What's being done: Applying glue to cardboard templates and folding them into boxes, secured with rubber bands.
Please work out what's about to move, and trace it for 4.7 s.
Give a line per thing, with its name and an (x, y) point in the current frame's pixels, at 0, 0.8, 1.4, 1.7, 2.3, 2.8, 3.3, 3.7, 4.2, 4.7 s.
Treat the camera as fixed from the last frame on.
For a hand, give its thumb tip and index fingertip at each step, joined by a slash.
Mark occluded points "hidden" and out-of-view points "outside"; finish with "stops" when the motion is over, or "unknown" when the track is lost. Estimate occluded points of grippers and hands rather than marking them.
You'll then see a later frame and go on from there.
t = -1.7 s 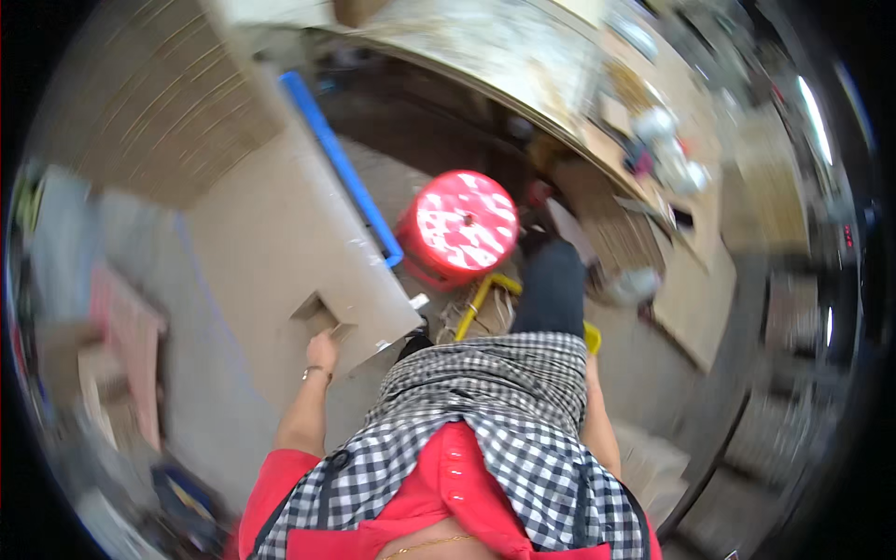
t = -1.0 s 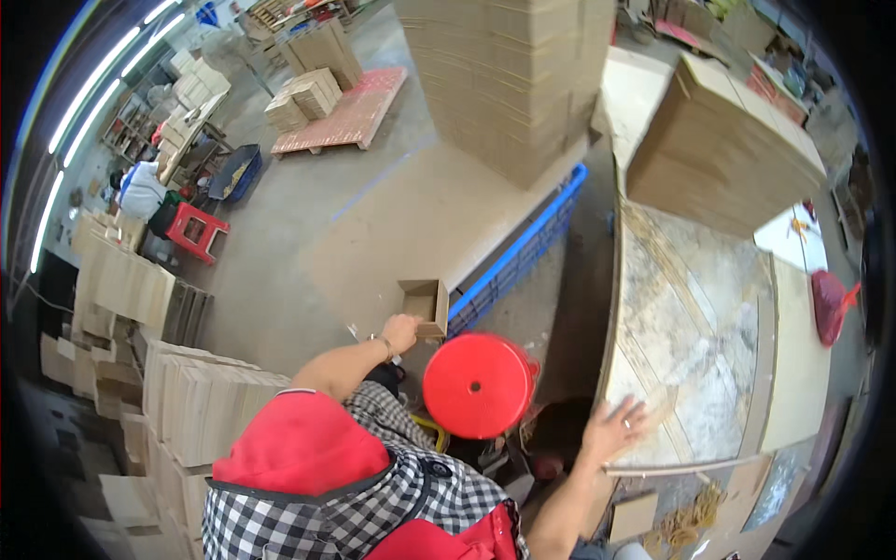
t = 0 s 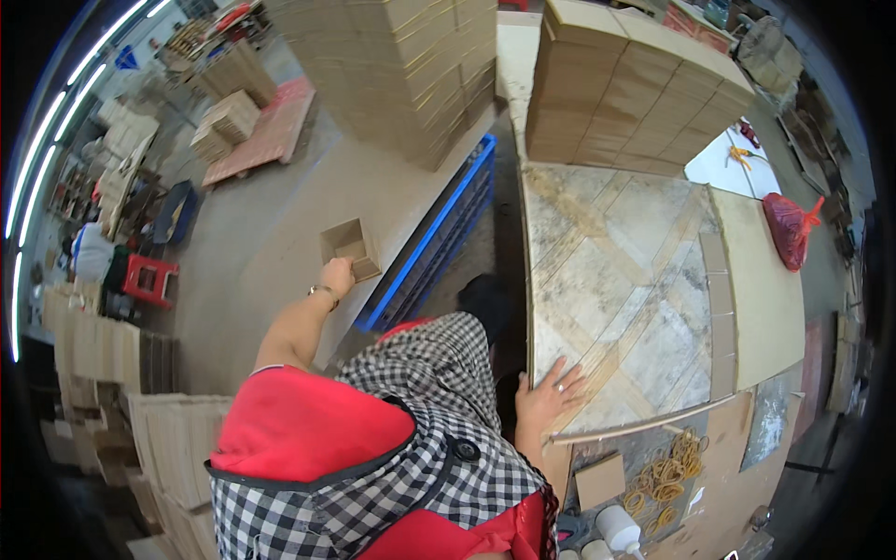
small open cardboard box: (350, 251) (374, 180) (335, 154) (336, 152) (343, 142) stops
square cardboard base piece: (599, 480) (599, 480) (599, 480) (599, 480) (599, 480) (599, 480) (599, 480) (595, 529) (590, 525) (621, 515)
left hand: (348, 273)/(350, 269) (388, 189)/(386, 185) (340, 156)/(342, 154) (343, 148)/(344, 148) (372, 148)/(372, 144) (358, 130)/(352, 82) (499, 311)/(500, 319) (482, 338)/(496, 338) (511, 318)/(524, 317) (519, 256)/(525, 268)
right hand: (525, 379)/(566, 360) (542, 440)/(579, 422) (561, 514)/(591, 501) (544, 518)/(573, 505) (523, 421)/(569, 409) (518, 413)/(557, 395) (526, 404)/(566, 388) (592, 513)/(611, 537) (578, 508)/(604, 543) (611, 517)/(642, 546)

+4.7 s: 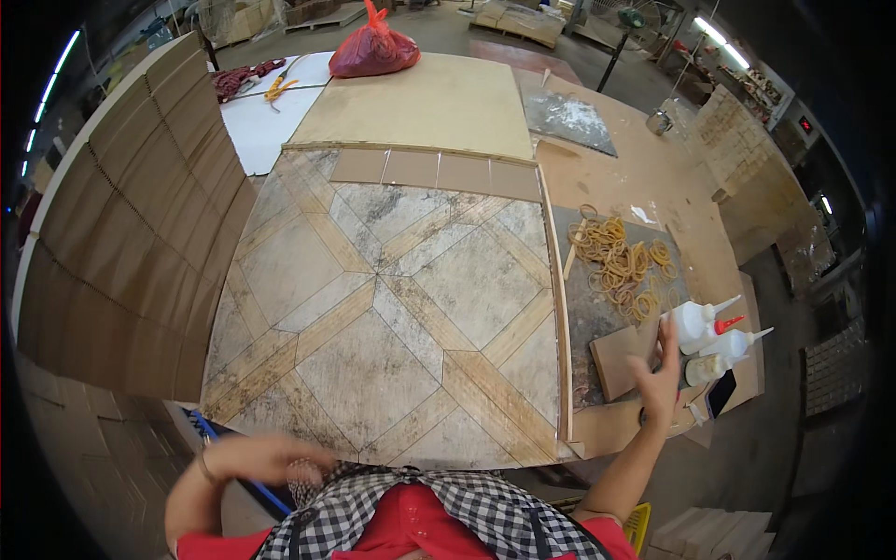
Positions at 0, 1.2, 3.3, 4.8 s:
four-panel cardboard box template: (435, 171) (396, 232) (365, 421) (451, 412)
square cardboard base piece: (633, 350) (536, 293) (291, 395) (396, 393)
left hand: (318, 470)/(331, 456) (322, 278)/(324, 263) (308, 455)/(283, 427) (366, 445)/(347, 404)
right hand: (636, 366)/(669, 315) (549, 315)/(547, 298) (329, 384)/(311, 375) (469, 467)/(501, 445)

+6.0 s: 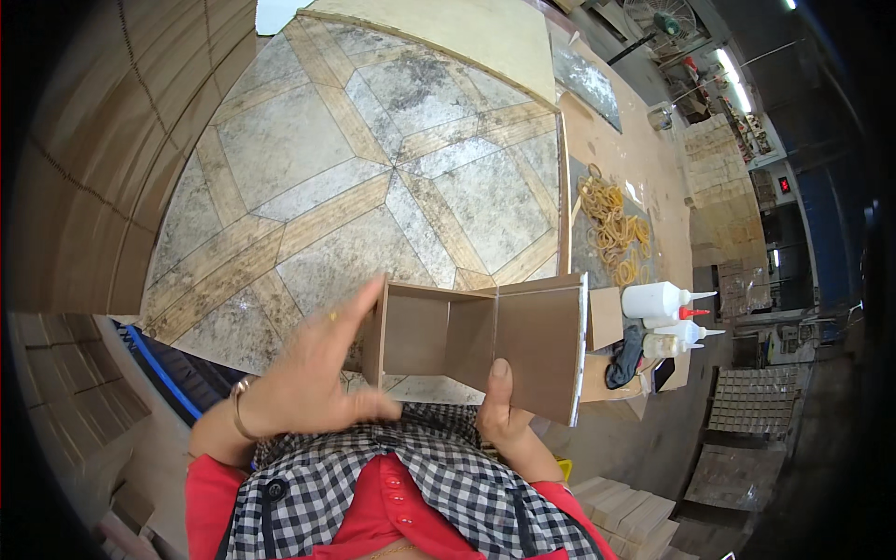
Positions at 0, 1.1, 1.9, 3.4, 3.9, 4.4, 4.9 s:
four-panel cardboard box template: (469, 343) (427, 325) (394, 325) (415, 329) (427, 332) (427, 332) (436, 353)
yellow rubber band: hidden hidden (611, 259) (594, 240) (405, 284) (438, 289) (437, 315)
left hand: (406, 394)/(386, 281) (355, 308)/(359, 241) (378, 348)/(383, 292) (375, 325)/(377, 246) (368, 281)/(374, 253) (365, 263)/(378, 263) (376, 286)/(383, 242)
right hand: (497, 364)/(501, 330) (455, 375)/(437, 322) (612, 263)/(614, 261) (605, 228)/(605, 220) (441, 278)/(440, 258) (515, 290)/(514, 277) (490, 299)/(477, 270)

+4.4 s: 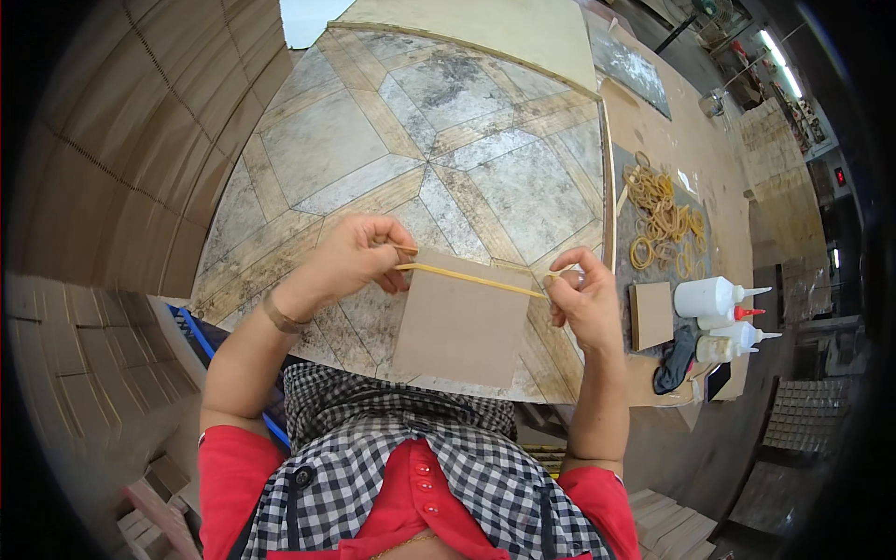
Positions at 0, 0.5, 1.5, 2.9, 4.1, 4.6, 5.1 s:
four-panel cardboard box template: (462, 319) (464, 341) (453, 330) (502, 278) (459, 293) stops
square cardboard base piece: hidden (467, 281) (453, 330) (526, 235) (449, 297) stops
yellow rubber band: (469, 277) (467, 303) hidden (535, 253) hidden hidden hidden
yellow rubber band: hidden hidden hidden hidden (648, 245) (617, 238) (471, 362)
dark grey wiping cloth: (675, 360) (675, 360) (675, 360) (547, 416) (671, 371) stops
left hand: (396, 251)/(409, 251) (406, 273)/(413, 231) (393, 349)/(411, 285) (513, 237)/(480, 228) (362, 267)/(362, 240) (435, 288)/(438, 234) (357, 352)/(368, 335)
right hand: (550, 280)/(550, 267) (524, 289)/(513, 260) (603, 311)/(602, 288) (558, 418)/(564, 399) (657, 244)/(658, 245) (628, 221)/(632, 213) (573, 339)/(580, 313)

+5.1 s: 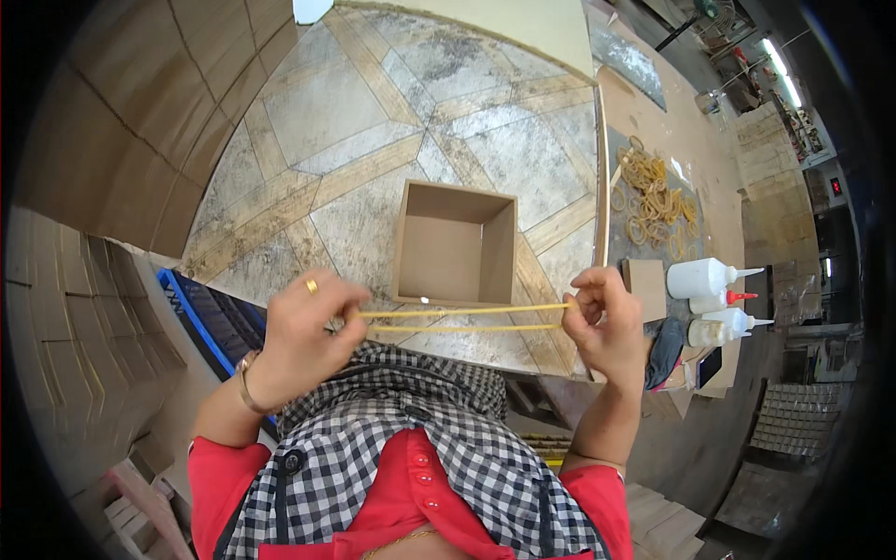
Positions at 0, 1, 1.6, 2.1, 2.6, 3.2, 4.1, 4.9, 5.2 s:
four-panel cardboard box template: (455, 245) (430, 257) (450, 268) (456, 266) (399, 265) (174, 455) (153, 440) stops
square cardboard base piece: (442, 258) (431, 263) (439, 277) (448, 278) (389, 286) hidden hidden hidden hidden
yellow rubber band: (465, 318) (362, 244) hidden hidden hidden hidden hidden hidden hidden
dark grey wiping cloth: (664, 351) (664, 351) (653, 345) (505, 311) hidden hidden hidden hidden hidden
left hand: (348, 305)/(361, 285) (382, 206)/(406, 185) (384, 303)/(409, 257) (416, 353)/(399, 317) (393, 347)/(375, 343) (187, 455)/(185, 458) (154, 441)/(150, 445) (151, 460)/(149, 455) (146, 449)/(148, 454)
right hand: (568, 301)/(575, 274) (591, 261)/(598, 237) (680, 345)/(688, 336) (539, 318)/(535, 305) (654, 324)/(663, 321) (397, 314)/(393, 300) (382, 308)/(386, 299) (370, 310)/(373, 301) (370, 309)/(373, 300)

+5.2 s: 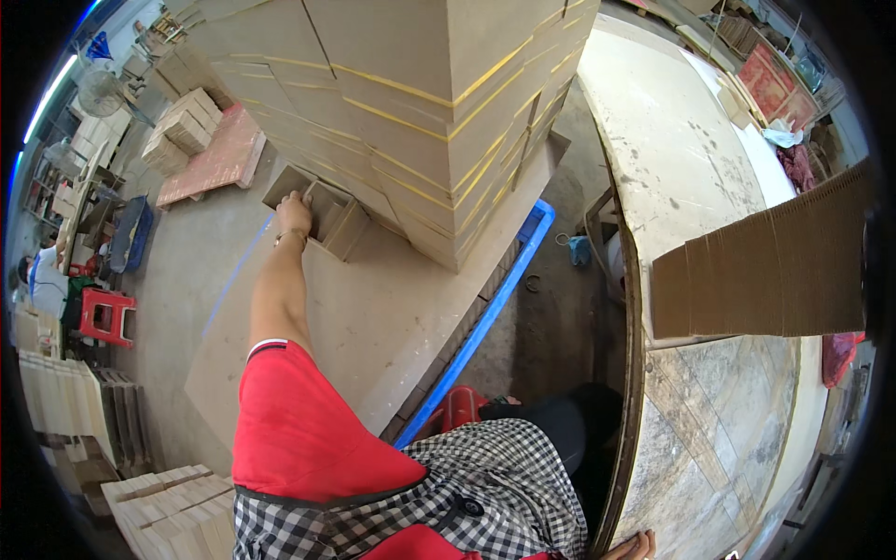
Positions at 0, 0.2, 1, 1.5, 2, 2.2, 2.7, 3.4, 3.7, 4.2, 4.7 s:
small open cardboard box: (286, 189) (288, 189) (292, 212) (292, 212) (292, 212) (292, 212) (292, 212) (292, 212) hidden hidden hidden
bunch of flat cardboard templates: hidden hidden hidden hidden hidden hidden hidden (786, 463) (690, 511) (686, 514) (749, 478)
left hand: (309, 196)/(300, 196) (314, 190)/(300, 197) (303, 210)/(301, 216) (702, 404)/(763, 478) unknown
right hand: (642, 534)/(646, 531) (641, 536)/(646, 534) (632, 530)/(640, 527) (632, 521)/(640, 520) (630, 531)/(638, 528) (626, 529)/(633, 527) (629, 531)/(635, 529) (758, 507)/(795, 496) outside/(695, 541) outside/(697, 543) (712, 536)/(748, 508)

